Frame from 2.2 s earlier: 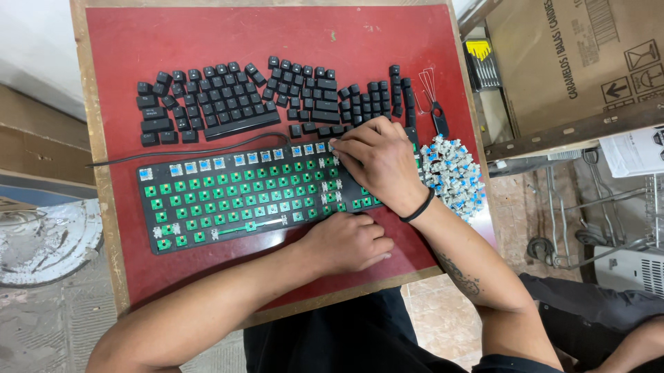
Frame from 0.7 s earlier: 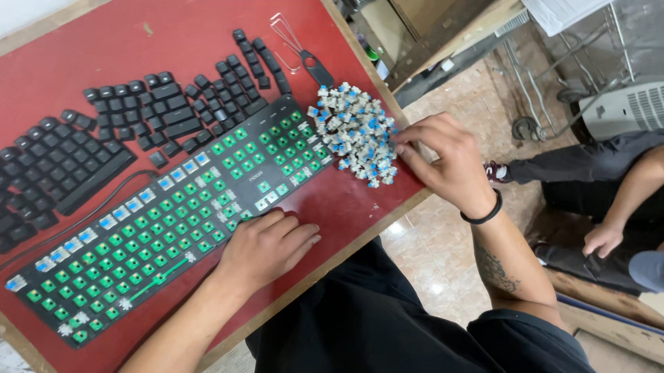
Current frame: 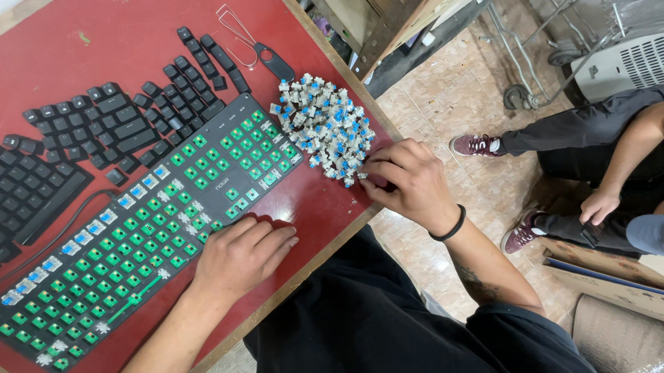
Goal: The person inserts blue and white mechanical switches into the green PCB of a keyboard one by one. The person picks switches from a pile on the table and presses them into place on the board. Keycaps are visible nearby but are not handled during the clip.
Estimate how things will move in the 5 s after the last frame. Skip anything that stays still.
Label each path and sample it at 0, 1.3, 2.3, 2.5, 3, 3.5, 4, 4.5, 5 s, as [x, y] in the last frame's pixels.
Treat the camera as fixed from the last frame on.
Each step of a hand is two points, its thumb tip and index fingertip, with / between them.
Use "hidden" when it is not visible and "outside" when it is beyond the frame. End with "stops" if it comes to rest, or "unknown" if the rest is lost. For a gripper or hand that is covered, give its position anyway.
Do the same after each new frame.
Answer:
blue and white switch: [362, 176] [363, 184] [360, 187] [354, 189] [228, 169] [170, 153] [171, 152] stops
right hand: [360, 176]/[363, 170] [360, 193]/[360, 178] [356, 191]/[359, 183] [352, 193]/[356, 188] [224, 176]/[222, 170] [168, 155]/[163, 154] [167, 151]/[164, 152] [199, 152]/[176, 132] [361, 144]/[354, 141]

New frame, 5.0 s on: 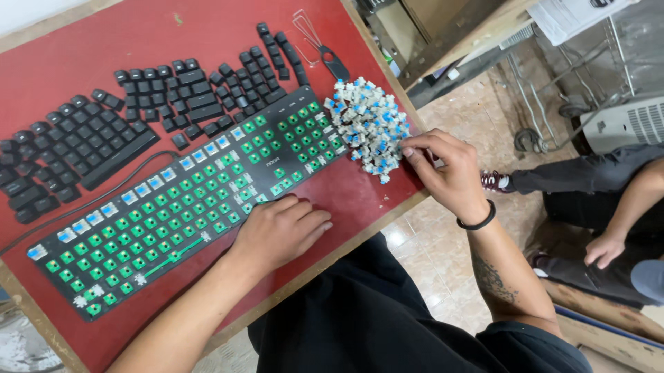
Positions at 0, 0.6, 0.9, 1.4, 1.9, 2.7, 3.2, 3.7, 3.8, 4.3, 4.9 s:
blue and white switch: [385, 178] [383, 183] [374, 189] [372, 190] [350, 180] [242, 124] [248, 125] stops
right hand: [406, 148]/[400, 144] [381, 187]/[390, 181] [379, 191]/[373, 189] [372, 198]/[378, 185] [349, 187]/[348, 180] [241, 125]/[242, 123] [241, 123]/[247, 122] [281, 119]/[269, 102] [308, 120]/[298, 102] [401, 152]/[395, 147] [392, 169]/[394, 165]

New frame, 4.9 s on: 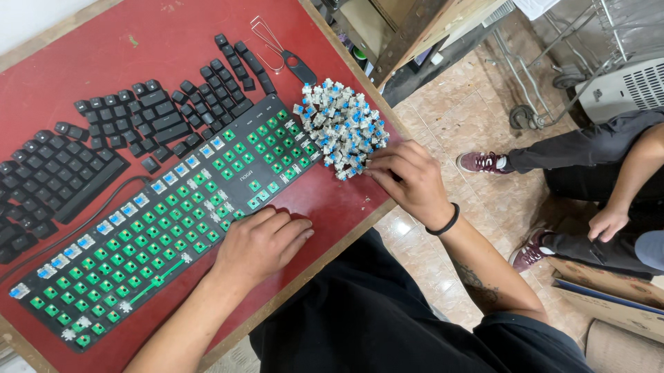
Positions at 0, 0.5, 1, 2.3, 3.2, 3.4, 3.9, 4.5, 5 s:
blue and white switch: [368, 167] [356, 175] [329, 171] [221, 135] stops
left hand: [310, 231]/[305, 226] [308, 231]/[303, 227] [307, 231]/[302, 228] [301, 232]/[289, 232] [303, 231]/[291, 231] [304, 230]/[294, 229] [304, 229]/[295, 227] [305, 230]/[297, 226] [307, 231]/[302, 228]
right hand: [365, 170]/[367, 166] [344, 185]/[349, 171] [314, 183]/[320, 168] [223, 138]/[218, 134] [233, 133]/[231, 130] [233, 132]/[229, 129] [228, 129]/[229, 126] [325, 108]/[314, 98] [375, 164]/[375, 154]

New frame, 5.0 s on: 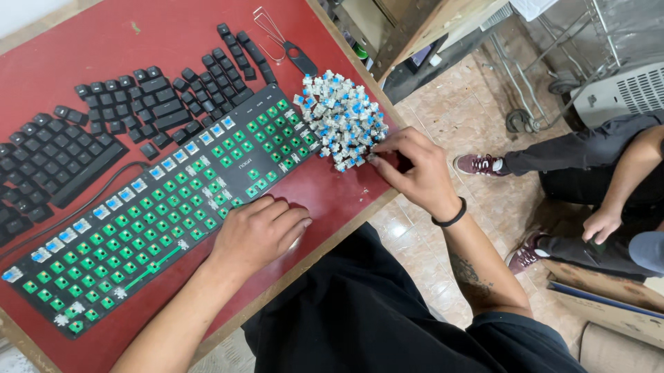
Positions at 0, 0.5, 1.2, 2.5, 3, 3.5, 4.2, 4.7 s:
blue and white switch: [370, 154] [376, 170] [369, 176] [252, 164] [214, 151] stops
right hand: [375, 155]/[375, 145] [377, 173]/[375, 171] [367, 179]/[368, 169] [249, 167]/[245, 156] [222, 156]/[211, 142] [213, 156]/[206, 149] [217, 150]/[213, 145] [293, 124]/[282, 110]

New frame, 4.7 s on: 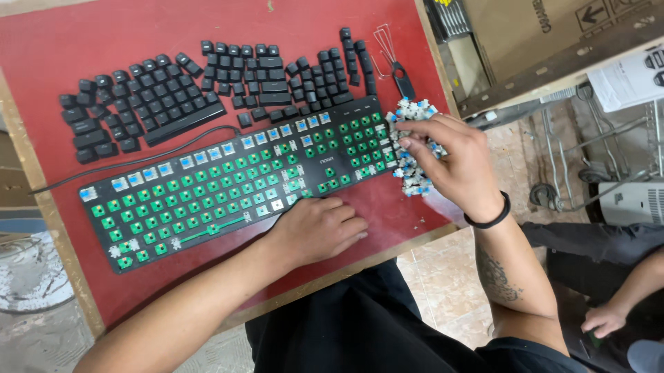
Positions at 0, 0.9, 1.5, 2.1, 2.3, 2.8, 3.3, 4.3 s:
blue and white switch: hidden [429, 196] [399, 182] [318, 137] stops
right hand: [398, 143]/[393, 128] [429, 202]/[431, 190] [402, 186]/[402, 175] [324, 140]/[320, 138] [320, 139]/[315, 136] [319, 139]/[316, 130] [320, 137]/[318, 134] [331, 138]/[328, 127]

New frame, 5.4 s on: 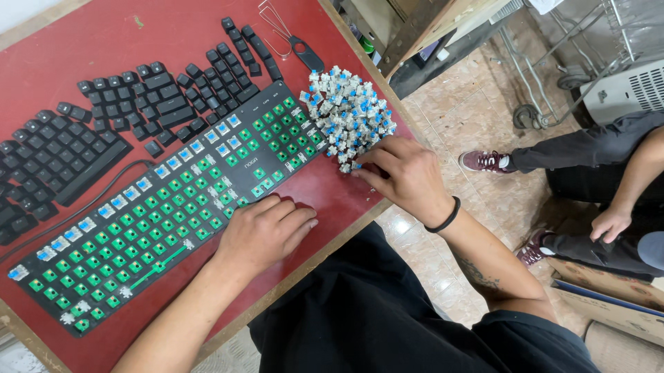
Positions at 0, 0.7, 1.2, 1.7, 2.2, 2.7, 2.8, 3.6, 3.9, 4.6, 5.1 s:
blue and white switch: [356, 166] [316, 155] [243, 132] stops
blue and white switch: hidden hidden hidden hidden hidden [338, 167] [338, 167] [319, 175] [318, 176] [272, 166] [224, 159]
right hand: [356, 170]/[360, 161] [315, 166]/[313, 157] [243, 134]/[239, 133] [240, 131]/[238, 131] [247, 132]/[240, 126] [344, 136]/[337, 129] [347, 154]/[345, 146] [325, 178]/[320, 164] [322, 182]/[323, 164] [278, 171]/[276, 166] [231, 161]/[228, 159]

